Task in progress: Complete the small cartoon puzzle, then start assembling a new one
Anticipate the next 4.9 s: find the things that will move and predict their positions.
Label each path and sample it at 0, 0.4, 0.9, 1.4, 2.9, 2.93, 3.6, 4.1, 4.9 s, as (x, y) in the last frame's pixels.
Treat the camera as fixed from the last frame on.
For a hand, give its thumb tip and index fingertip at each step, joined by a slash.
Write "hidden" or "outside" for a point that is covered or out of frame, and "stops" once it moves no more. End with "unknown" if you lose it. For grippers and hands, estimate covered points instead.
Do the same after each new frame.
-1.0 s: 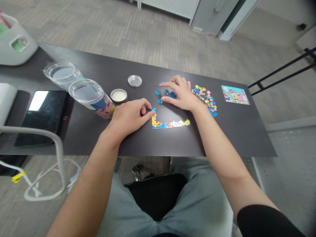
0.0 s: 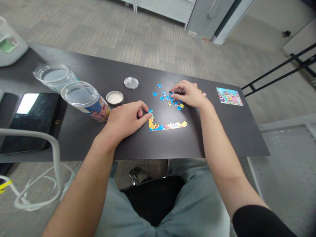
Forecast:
blue puzzle piece: (171, 93) (171, 94) (173, 91) (171, 92) (170, 93) (170, 93) (162, 96) (155, 105) (152, 108)
right hand: (172, 97)/(171, 94) (170, 97)/(173, 94) (173, 93)/(173, 88) (171, 93)/(170, 90) (170, 97)/(172, 92) (169, 97)/(172, 92) (160, 100)/(162, 94) (153, 107)/(155, 102) (151, 109)/(152, 105)

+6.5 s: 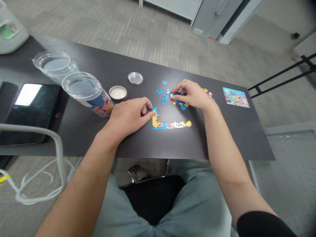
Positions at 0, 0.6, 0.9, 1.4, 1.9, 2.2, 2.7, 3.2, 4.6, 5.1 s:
blue patterned puzzle piece: (171, 95) (171, 94) (171, 91) (174, 90) stops
yellow puzzle piece: hidden hidden hidden (185, 104) (185, 104) (185, 104) (179, 104) (178, 102) (183, 107) (182, 111)
left hand: (151, 113)/(149, 111) (151, 113)/(149, 111) (151, 114)/(149, 111) (151, 113)/(149, 111) (151, 113)/(149, 111) (151, 113)/(149, 111) (153, 114)/(149, 110) (156, 123)/(150, 110) (153, 109)/(151, 106) (154, 108)/(151, 105)
right hand: (172, 98)/(173, 94) (167, 96)/(172, 92) (170, 95)/(173, 89) (181, 91)/(183, 89) (179, 104)/(186, 99) (180, 112)/(184, 105) (176, 110)/(181, 105) (174, 109)/(181, 102) (183, 109)/(186, 108) (182, 114)/(183, 111)

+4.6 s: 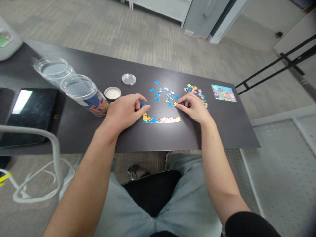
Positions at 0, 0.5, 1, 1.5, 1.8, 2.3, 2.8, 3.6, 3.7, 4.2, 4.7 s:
yellow puzzle piece: (176, 104) (175, 108) (179, 109) (178, 111) (178, 115) stops
yellow and blue puzzle piece: (167, 101) (167, 101) (167, 101) (167, 101) (167, 101) (167, 101) (167, 101) (167, 101) (164, 105) (163, 108) (163, 108)
right hand: (175, 106)/(178, 105) (175, 110)/(176, 108) (177, 110)/(179, 106) (177, 113)/(177, 111) (177, 115)/(174, 115) (176, 115)/(174, 110) (175, 115)/(174, 113) (169, 106)/(164, 100) (167, 107)/(162, 101) (163, 110)/(166, 106) (163, 110)/(164, 107)

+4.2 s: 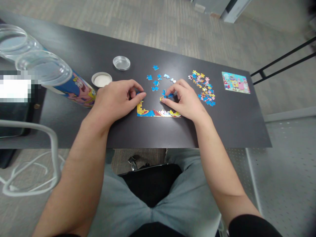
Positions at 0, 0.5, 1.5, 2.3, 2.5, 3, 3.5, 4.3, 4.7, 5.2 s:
yellow and blue puzzle piece: (162, 99) (161, 99) (179, 97) (177, 104) stops
right hand: (162, 101)/(165, 97) (161, 102)/(163, 98) (177, 100)/(181, 94) (174, 105)/(174, 102) (175, 105)/(175, 100) (177, 100)/(178, 99) (177, 93)/(172, 82) (178, 104)/(179, 93) (168, 99)/(169, 95) (173, 94)/(173, 90)

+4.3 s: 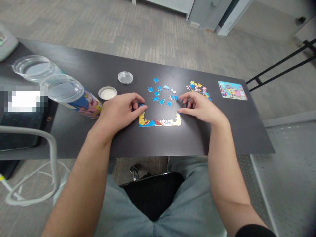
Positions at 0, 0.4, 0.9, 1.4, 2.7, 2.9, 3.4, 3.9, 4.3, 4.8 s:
blue puzzle piece: (156, 80) (156, 80) (156, 80) (156, 80) (156, 80) (156, 80) (155, 81) (153, 85) (172, 102) (177, 110)
right hand: (178, 112)/(178, 102) (169, 108)/(170, 104) (173, 103)/(173, 100) (168, 104)/(171, 100) (177, 93)/(172, 89) (175, 95)/(172, 91) (159, 84)/(158, 81) (156, 87)/(158, 85) (172, 106)/(175, 103) (175, 107)/(176, 99)

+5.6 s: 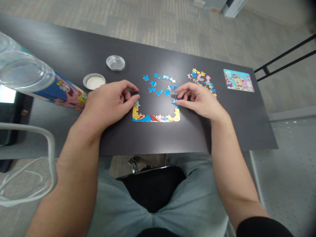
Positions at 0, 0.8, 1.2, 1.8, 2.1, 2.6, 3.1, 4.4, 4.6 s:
light blue puzzle piece: (166, 77) (166, 77) (166, 77) (166, 77) (164, 81) (162, 87) (159, 91) (177, 98) (176, 98)
right hand: (173, 104)/(174, 95) (175, 103)/(174, 92) (171, 97)/(168, 92) (169, 84)/(167, 76) (168, 85)/(165, 81) (165, 89)/(163, 87) (162, 92)/(161, 91) (174, 99)/(180, 97) (175, 98)/(179, 97)

